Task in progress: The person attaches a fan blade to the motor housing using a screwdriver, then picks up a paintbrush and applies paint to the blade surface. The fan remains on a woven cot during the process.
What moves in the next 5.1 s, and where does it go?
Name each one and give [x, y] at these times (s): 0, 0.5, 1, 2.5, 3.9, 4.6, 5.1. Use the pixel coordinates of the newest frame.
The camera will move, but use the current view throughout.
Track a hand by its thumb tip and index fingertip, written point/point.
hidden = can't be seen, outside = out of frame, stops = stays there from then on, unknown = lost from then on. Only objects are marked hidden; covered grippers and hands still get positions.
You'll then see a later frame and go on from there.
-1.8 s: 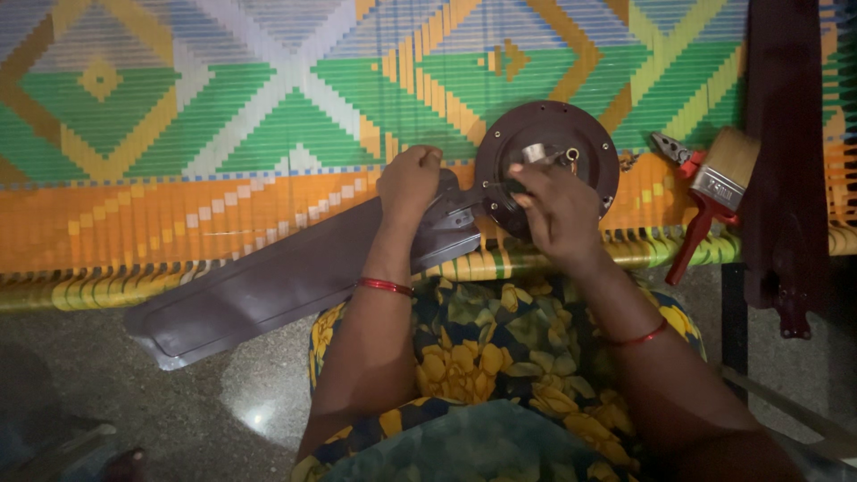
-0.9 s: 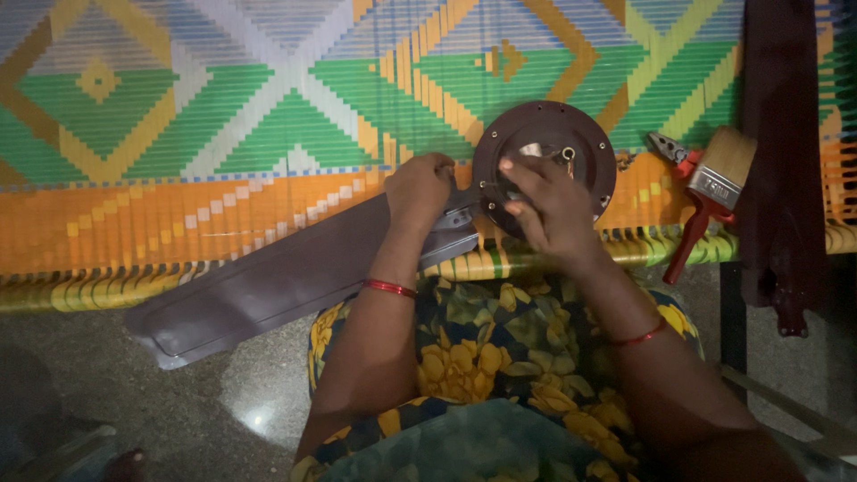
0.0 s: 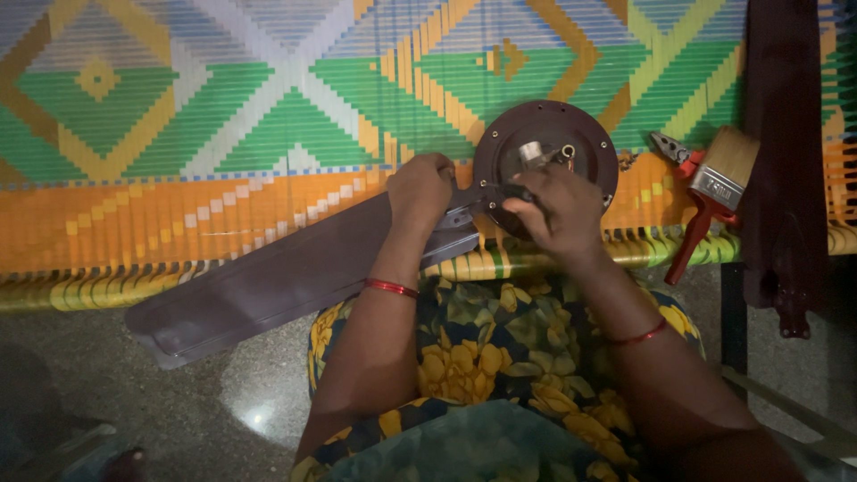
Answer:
dark-handled screwdriver: [513, 191] [509, 186] [491, 177] [476, 143] [479, 147] [477, 143] [474, 155]
left hand: [447, 166]/[452, 170] [448, 167]/[451, 168] [480, 184]/[484, 160] [494, 153]/[484, 112] [473, 145]/[482, 122] [478, 146]/[488, 117] [483, 144]/[482, 129]
right hand: [504, 201]/[518, 177] [511, 198]/[512, 158] [496, 202]/[502, 154] [603, 149]/[611, 135] [615, 160]/[609, 155] [594, 136]/[606, 119] [589, 139]/[603, 120]

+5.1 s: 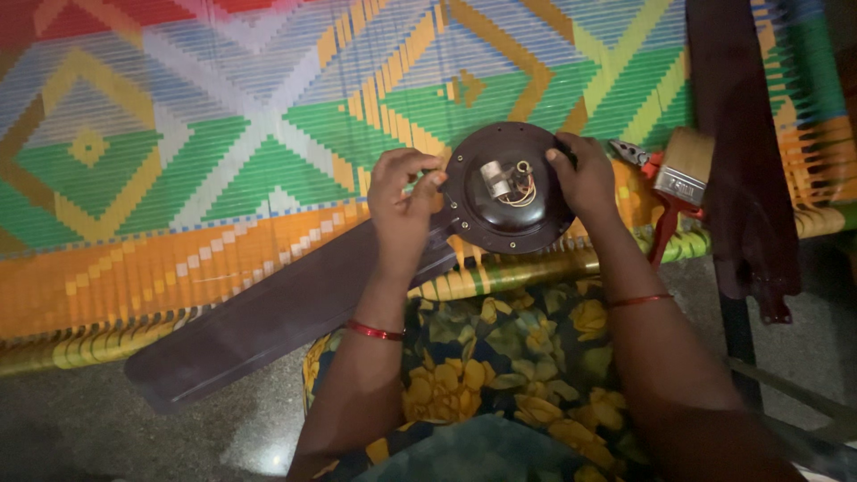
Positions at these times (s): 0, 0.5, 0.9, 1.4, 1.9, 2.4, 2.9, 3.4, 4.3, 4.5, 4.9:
left hand: [442, 172]/[438, 159] [425, 168]/[435, 157] [436, 169]/[434, 158] [419, 168]/[429, 149] [442, 173]/[435, 155] [425, 173]/[434, 149] [431, 170]/[429, 154] [417, 170]/[415, 145] [425, 165]/[424, 145] [437, 173]/[430, 153] [420, 169]/[423, 147]

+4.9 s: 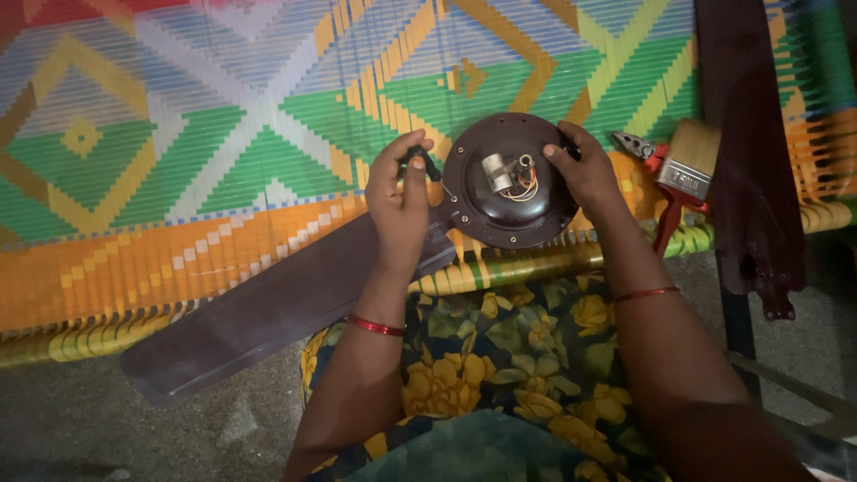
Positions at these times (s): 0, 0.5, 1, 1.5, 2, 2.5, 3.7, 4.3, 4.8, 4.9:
left hand: [418, 158]/[421, 136] [428, 159]/[427, 142] [416, 160]/[427, 142] [425, 158]/[423, 139] [424, 157]/[421, 138] [424, 157]/[425, 139] [431, 160]/[434, 148] [416, 157]/[441, 178] [411, 160]/[410, 158] [407, 158]/[409, 155]

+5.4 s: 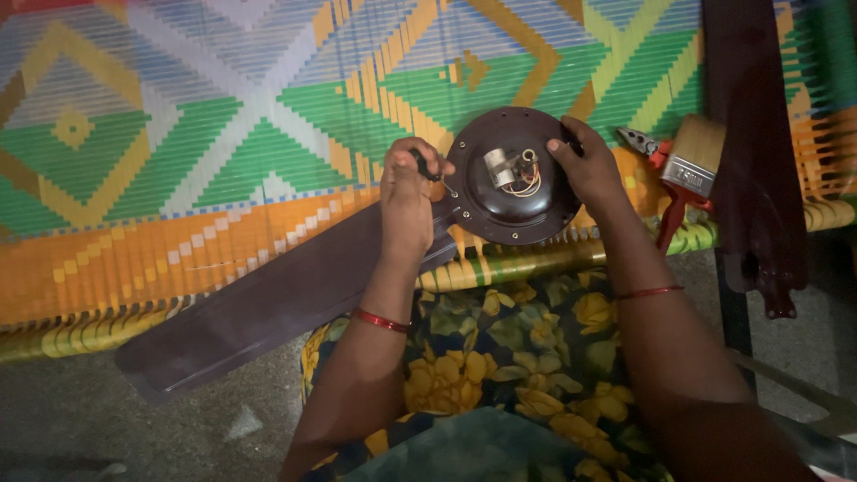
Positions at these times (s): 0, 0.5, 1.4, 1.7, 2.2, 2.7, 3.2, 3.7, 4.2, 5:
dark-handled screwdriver: [424, 167] [427, 168] [419, 163] [417, 169] [419, 175] [423, 188] [410, 177] [421, 189] [431, 188] [435, 181]
left hand: [401, 151]/[425, 155] [398, 153]/[433, 172] [408, 152]/[398, 135] [402, 155]/[404, 141] [401, 167]/[422, 161] [389, 168]/[410, 173] [374, 146]/[393, 133] [391, 162]/[412, 179] [430, 162]/[428, 158] [415, 166]/[443, 171]

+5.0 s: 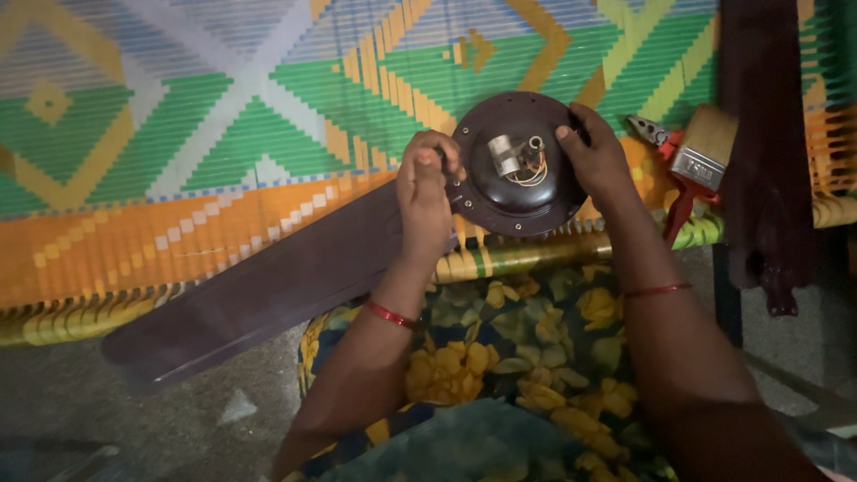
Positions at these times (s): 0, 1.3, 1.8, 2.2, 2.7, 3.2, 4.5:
maroon fan motor housing with attached blade: [518, 163] [644, 264] [644, 264] [644, 264] [644, 264] [644, 264] [579, 177]
dark-handled screwdriver: [441, 166] [441, 244] [61, 394] [309, 318] [567, 288] [696, 226] [626, 158]
left hand: [421, 150]/[450, 156] [426, 246]/[426, 223] [160, 337]/[156, 309] [284, 373]/[266, 343] [533, 319]/[523, 300] [532, 326]/[532, 313] [279, 245]/[287, 227]
right hand: [560, 130]/[572, 106] [575, 295]/[584, 250] [591, 301]/[585, 257] [520, 361]/[501, 302] [584, 296]/[555, 273] [683, 238]/[661, 239] [605, 172]/[607, 154]

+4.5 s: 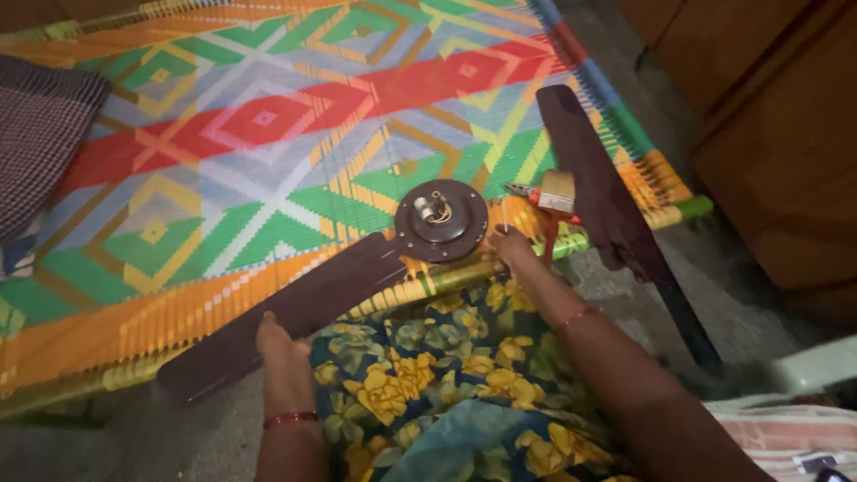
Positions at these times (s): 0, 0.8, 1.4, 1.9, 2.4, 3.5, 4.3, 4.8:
maroon fan motor housing with attached blade: [441, 221] [462, 188] [425, 214] [411, 222] [404, 238] [388, 249] [390, 221] [391, 212]
dark-handled screwdriver: [505, 225] [500, 217] [497, 212] [483, 215] [490, 237] [468, 297] [455, 277] [480, 227]
left hand: [269, 310]/[277, 302] [316, 249]/[318, 246] [342, 272]/[343, 271] [335, 260]/[338, 253] [324, 249]/[333, 242] [366, 236]/[370, 230] [363, 240]/[380, 235] [379, 249]/[377, 242]
right hand: [491, 235]/[495, 226] [497, 209]/[495, 218] [477, 212]/[491, 205] [464, 213]/[466, 207] [473, 248]/[478, 256] [441, 307]/[450, 304] [431, 277]/[438, 280] [463, 222]/[470, 224]

